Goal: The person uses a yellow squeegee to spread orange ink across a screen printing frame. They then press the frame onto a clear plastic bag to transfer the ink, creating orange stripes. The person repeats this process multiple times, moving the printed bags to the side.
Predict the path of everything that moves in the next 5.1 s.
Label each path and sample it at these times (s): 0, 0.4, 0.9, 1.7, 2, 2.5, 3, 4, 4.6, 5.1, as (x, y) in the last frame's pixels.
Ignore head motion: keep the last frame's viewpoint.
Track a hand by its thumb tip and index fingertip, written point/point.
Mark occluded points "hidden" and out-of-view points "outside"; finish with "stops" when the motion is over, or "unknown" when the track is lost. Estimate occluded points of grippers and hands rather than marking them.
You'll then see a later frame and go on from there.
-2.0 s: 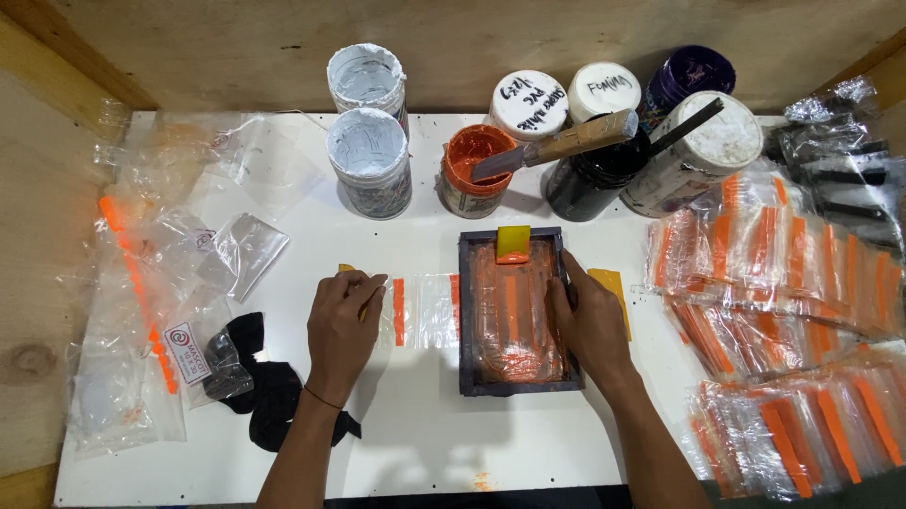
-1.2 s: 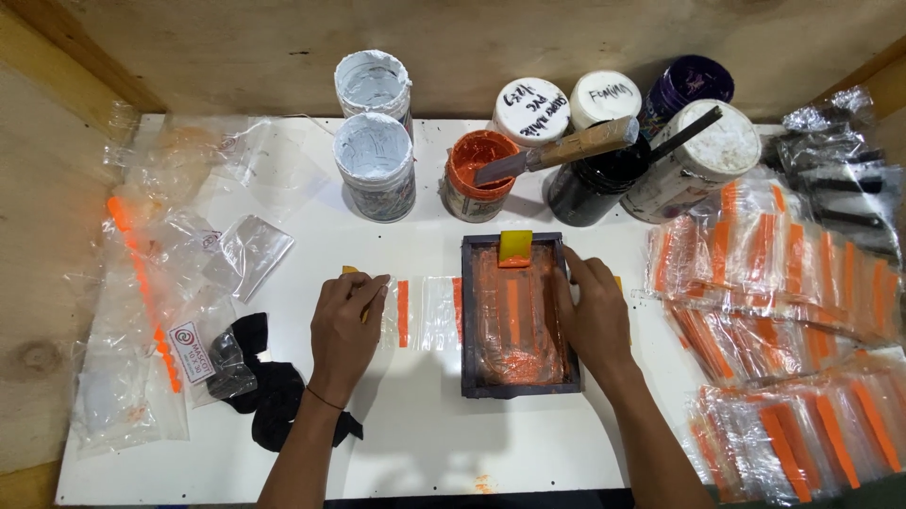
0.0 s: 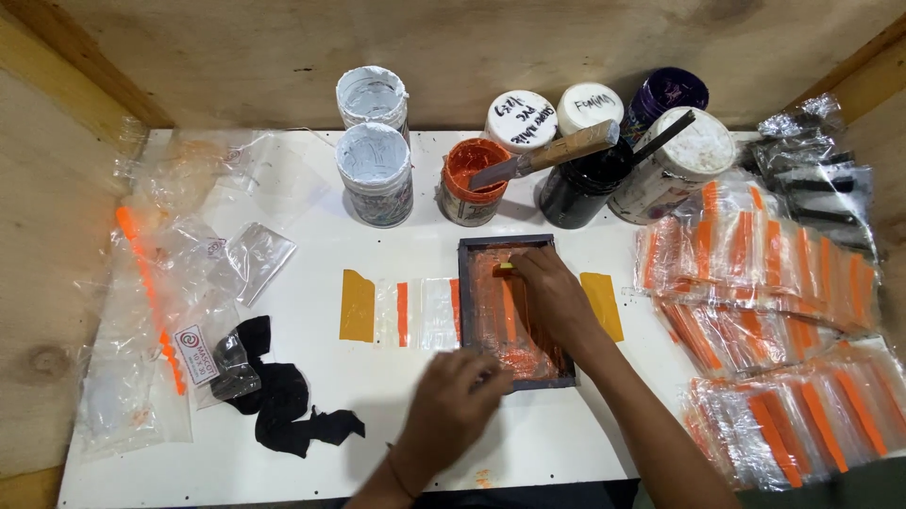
yellow squeegee: (507, 264) (506, 274) (505, 291) (508, 334) (508, 351) (520, 296) (505, 257) (516, 245) stops
left hand: (495, 378)/(505, 378) (509, 390)/(526, 386) (515, 395)/(528, 384) (517, 396)/(526, 383) (519, 398)/(527, 382) (512, 393)/(526, 386) (466, 360)/(477, 349) (383, 288)/(383, 278) stops
right hand: (513, 283)/(504, 267) (518, 286)/(507, 271) (511, 304)/(506, 293) (525, 359)/(509, 337) (526, 372)/(511, 353) (533, 313)/(518, 295) (526, 269)/(508, 243) (545, 274)/(553, 250) stops

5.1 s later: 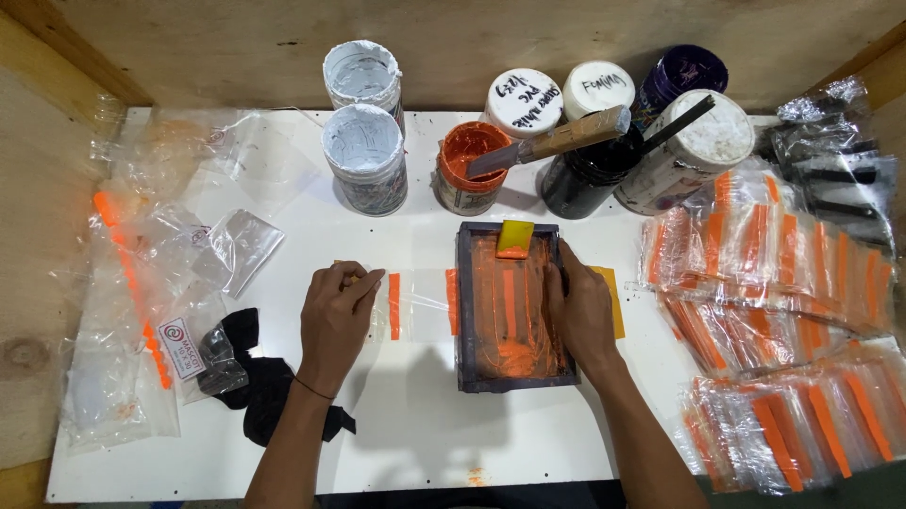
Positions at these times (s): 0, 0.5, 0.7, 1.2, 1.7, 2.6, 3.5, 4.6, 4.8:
screen printing frame: (515, 305) (515, 306) (515, 305) (515, 305) (516, 305) (515, 305) (554, 311) stops
clear plastic bag strip with orange stripes: (442, 304) (442, 304) (442, 304) (442, 304) (442, 304) (442, 305) (459, 304) stops
right hand: (547, 265)/(556, 240) (547, 264)/(554, 239) (549, 264)/(554, 239) (550, 265)/(558, 239) (549, 263)/(557, 240) (549, 263)/(558, 239) (586, 267)/(590, 242) (592, 268)/(599, 242) (593, 270)/(599, 242)

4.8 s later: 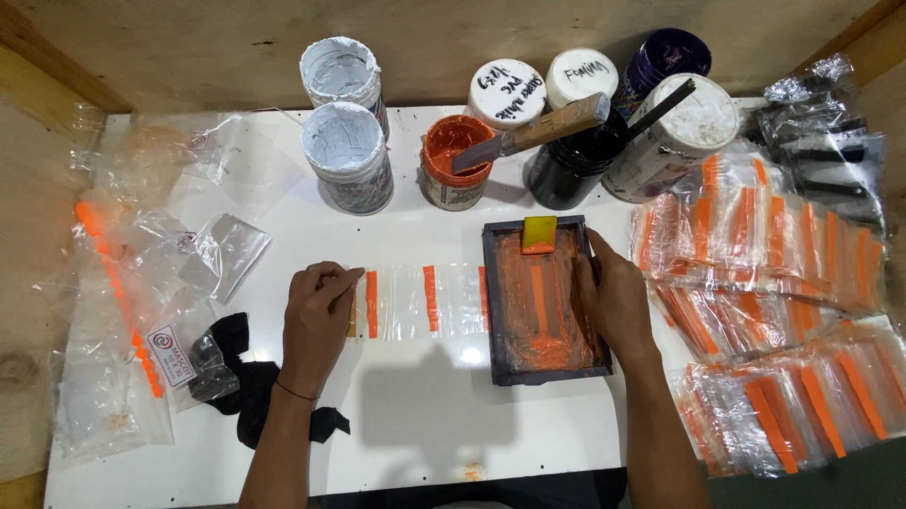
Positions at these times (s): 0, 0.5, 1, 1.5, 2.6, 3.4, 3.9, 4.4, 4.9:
screen printing frame: (545, 300) (568, 294) (518, 406) (551, 323) (547, 300) stops
yellow squeegee: (539, 235) (539, 235) (539, 235) (539, 235) (539, 235) (539, 235) (539, 235) (539, 247) (547, 275)
left hand: (352, 285)/(358, 271) (350, 285)/(357, 271) (351, 288)/(362, 274) (362, 287)/(361, 276) (360, 285)/(361, 273) (361, 284)/(361, 273) (358, 283)/(358, 270) (363, 284)/(364, 272) (460, 346)/(457, 341)
right hand: (581, 259)/(587, 232) (603, 257)/(607, 229) (566, 369)/(581, 328) (584, 280)/(592, 250) (579, 259)/(585, 231) (581, 257)/(586, 229) (586, 242)/(596, 222) (546, 235)/(542, 222) (545, 259)/(542, 249)

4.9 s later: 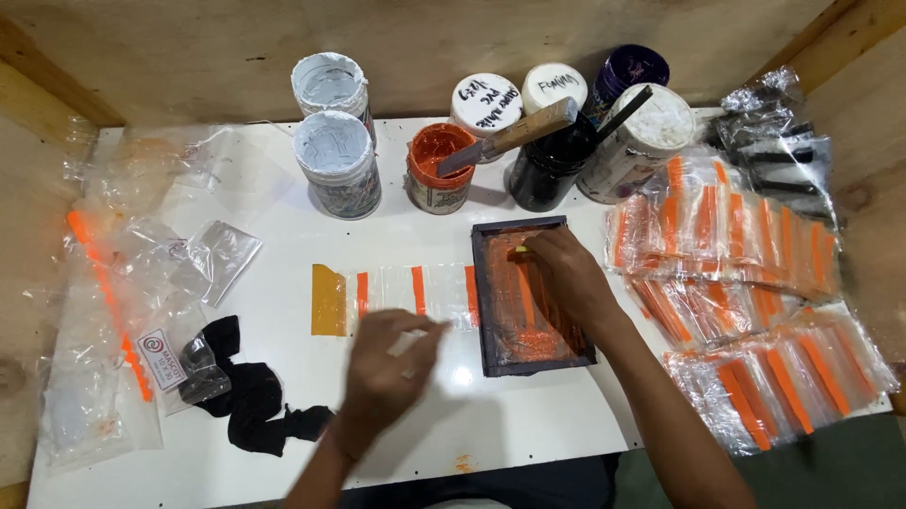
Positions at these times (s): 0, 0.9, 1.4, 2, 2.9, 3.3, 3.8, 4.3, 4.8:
yellow squeegee: (522, 249) (521, 265) (522, 279) (526, 306) (530, 348) (528, 261) (517, 238) (525, 233) (525, 233)
left hand: (448, 334)/(446, 329) (517, 370)/(532, 361) (522, 371)/(532, 359) (525, 373)/(530, 361) (518, 372)/(527, 361) (513, 375)/(526, 367) (511, 376)/(529, 367) (520, 371)/(515, 361) (344, 278)/(343, 271)
right hand: (527, 256)/(523, 246) (527, 274)/(519, 265) (530, 290)/(522, 280) (537, 325)/(527, 303) (551, 358)/(534, 342) (549, 280)/(522, 260) (551, 244)/(524, 213) (565, 245)/(569, 221) (563, 248)/(569, 229)

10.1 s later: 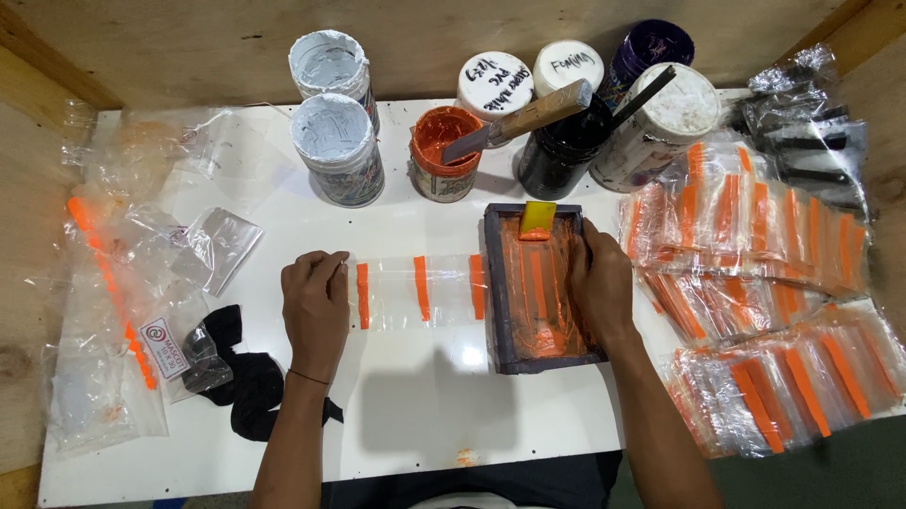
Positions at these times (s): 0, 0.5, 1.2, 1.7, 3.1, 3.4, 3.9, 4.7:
screen printing frame: (542, 287) (544, 290) (479, 406) stops
clear plastic bag strip with orange stripes: (450, 288) (448, 289) (447, 287) (446, 288) (443, 291) (442, 288) (446, 284) (565, 291)
left hand: (341, 268)/(344, 257) (340, 268)/(343, 258) (338, 268)/(342, 258) (337, 267)/(342, 259) (333, 267)/(336, 262) (331, 266)/(335, 261) (341, 274)/(344, 262) (440, 296)/(444, 270)
right hand: (579, 239)/(583, 223) (580, 240)/(583, 223) (431, 352)/(409, 340) (432, 359)/(424, 334) (549, 258)/(541, 244) (547, 259)/(541, 253) (545, 259)/(549, 231) (706, 275)/(710, 262)

